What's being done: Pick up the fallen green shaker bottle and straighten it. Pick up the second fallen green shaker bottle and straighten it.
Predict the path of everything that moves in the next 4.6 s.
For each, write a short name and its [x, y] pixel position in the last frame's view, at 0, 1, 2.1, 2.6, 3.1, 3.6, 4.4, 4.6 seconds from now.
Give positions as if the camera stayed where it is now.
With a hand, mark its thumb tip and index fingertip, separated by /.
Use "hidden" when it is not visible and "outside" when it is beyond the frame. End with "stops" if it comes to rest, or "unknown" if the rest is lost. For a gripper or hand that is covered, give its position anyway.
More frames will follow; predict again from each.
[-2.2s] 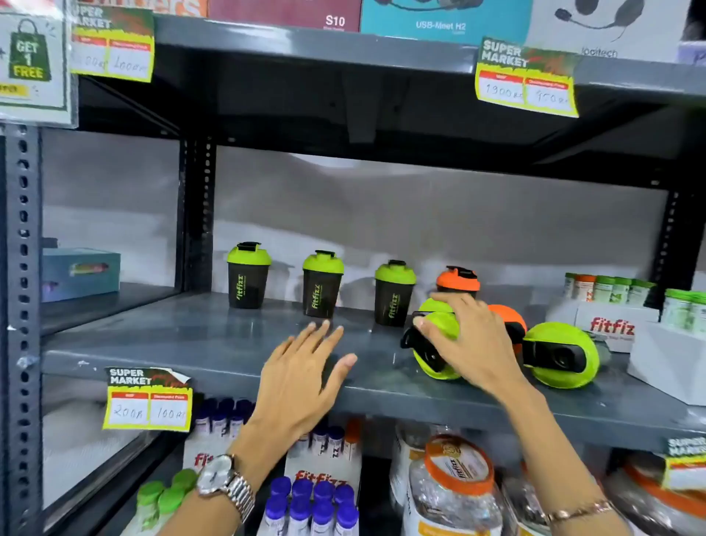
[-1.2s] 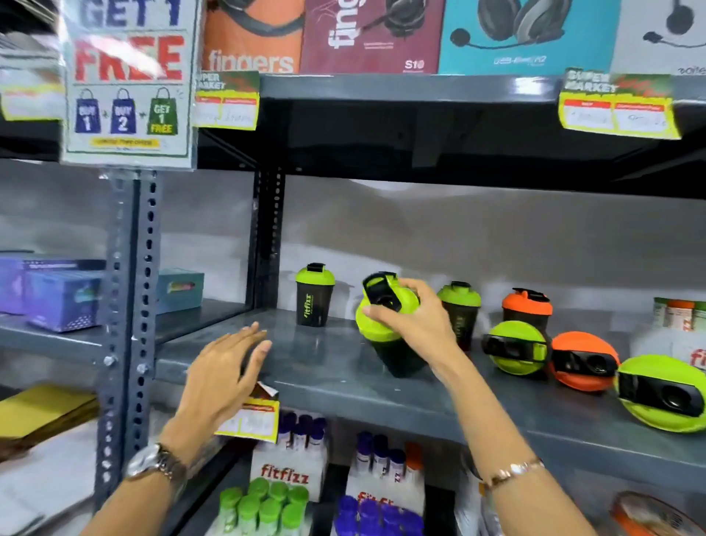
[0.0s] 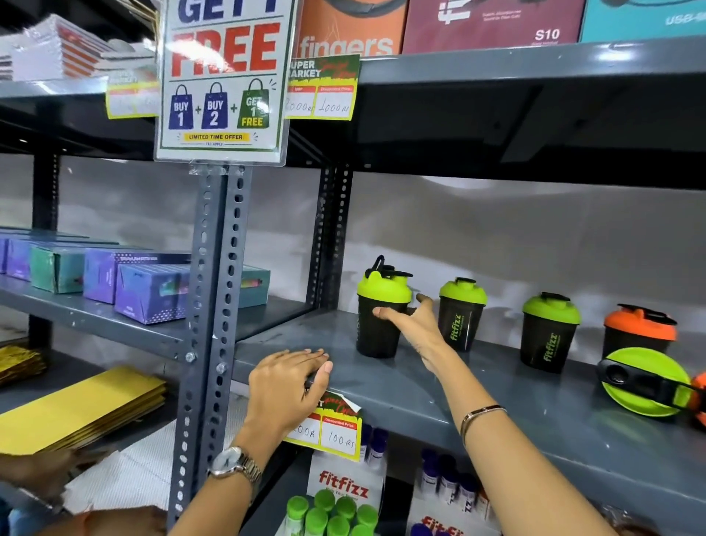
green-lidded black shaker bottle: [644, 382] [644, 382] [644, 381] [602, 351] [482, 335] [476, 335] stops
left hand: [325, 361]/[326, 365] [328, 363]/[326, 367] [533, 446]/[513, 423] [488, 412]/[475, 391] [424, 402]/[409, 391] stops
right hand: [375, 308]/[415, 295] [370, 316]/[390, 304] [612, 390]/[641, 346] [561, 346]/[600, 315] [475, 279]/[507, 297] [452, 329]/[507, 315] [457, 336]/[482, 327] [456, 343]/[484, 329]

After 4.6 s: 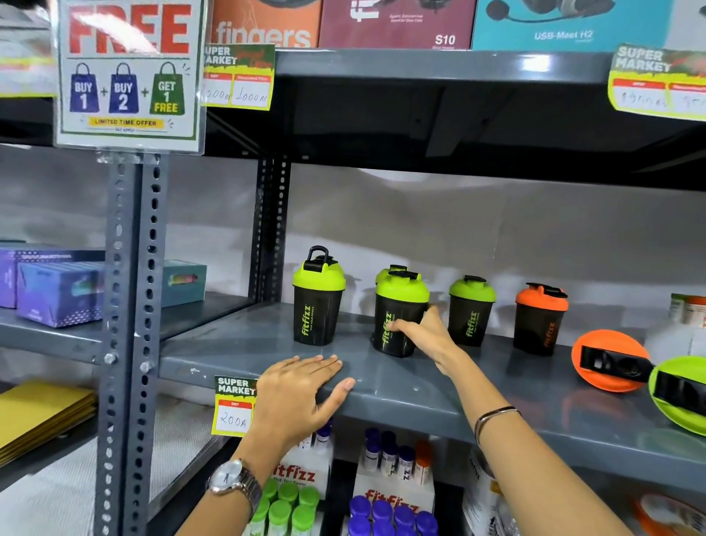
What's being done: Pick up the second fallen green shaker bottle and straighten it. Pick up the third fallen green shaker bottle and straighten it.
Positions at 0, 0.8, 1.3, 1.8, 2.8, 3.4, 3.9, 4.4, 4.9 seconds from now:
green-lidded black shaker bottle: [680, 393] [680, 393] [694, 396] [691, 393] [487, 329] [482, 329] stops
left hand: [348, 379]/[340, 372] [359, 373]/[349, 363] [527, 427]/[507, 397] [517, 422]/[495, 399] [439, 391]/[420, 373] [436, 388]/[421, 374] stops
right hand: [386, 325]/[413, 311] [412, 329]/[442, 301] [631, 378]/[657, 332] [650, 394]/[690, 344] [477, 269]/[506, 292] [471, 341]/[510, 328] [477, 343]/[494, 331] [461, 341]/[484, 324] [466, 342]/[487, 326]

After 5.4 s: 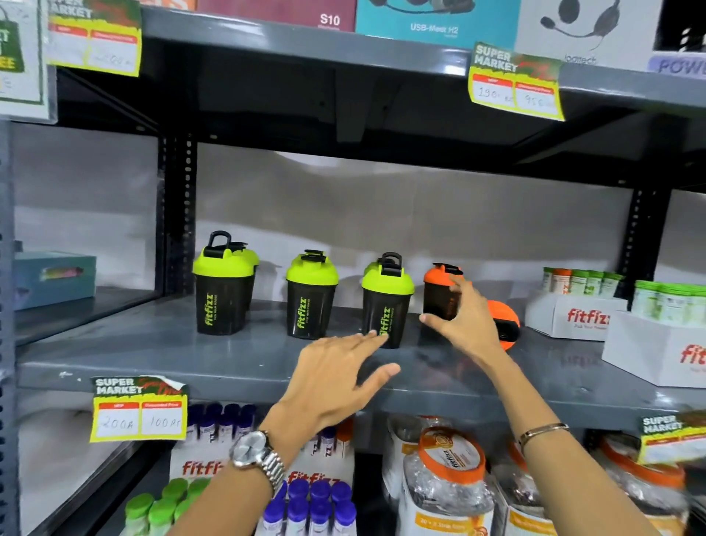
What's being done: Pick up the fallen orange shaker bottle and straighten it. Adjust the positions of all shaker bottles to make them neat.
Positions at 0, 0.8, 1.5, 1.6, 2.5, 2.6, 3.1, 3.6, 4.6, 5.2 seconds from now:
green-lidded black shaker bottle: [386, 303] [386, 303] [386, 303] [386, 303] [386, 303] [386, 303] [386, 303] [386, 300] [394, 301] [401, 300]
orange-lidded black shaker bottle: [500, 325] [476, 311] [462, 309] [463, 309] [466, 311] [465, 311] [465, 311] [466, 310] stops
left hand: [395, 363]/[386, 334] [422, 382]/[417, 357] [417, 385]/[409, 362] [418, 386]/[409, 363] [417, 387]/[410, 365] [418, 386]/[410, 364] [419, 362]/[410, 325] [416, 324]/[354, 296] [420, 324]/[373, 303] [277, 284]/[225, 248]
right hand: [420, 317]/[445, 277] [463, 274]/[488, 273] [437, 299]/[491, 292] [442, 308]/[491, 295] [447, 325]/[482, 311] [447, 328]/[481, 311] [445, 331]/[482, 311] [444, 321]/[488, 313] [451, 320]/[485, 312] [344, 297]/[372, 273]

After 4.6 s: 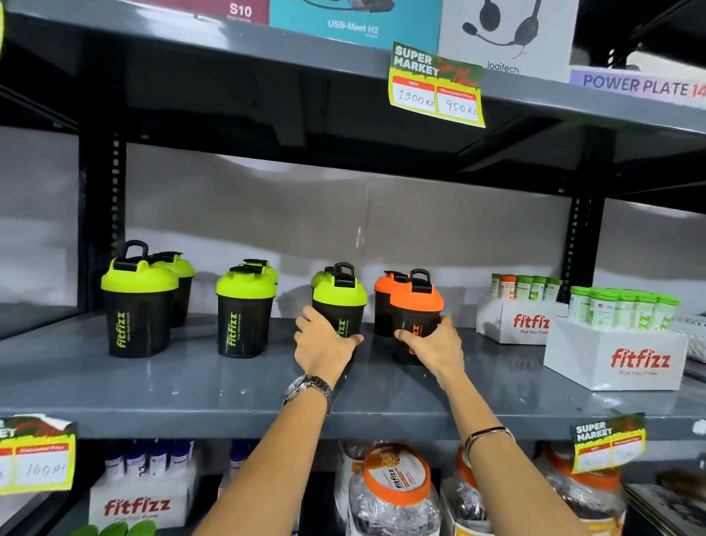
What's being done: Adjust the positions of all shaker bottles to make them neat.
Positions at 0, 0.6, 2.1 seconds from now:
left hand: [363, 336]/[315, 316] [198, 299]/[133, 261] [157, 330]/[106, 306]
right hand: [395, 332]/[431, 321] [273, 312]/[305, 285] [215, 334]/[254, 318]

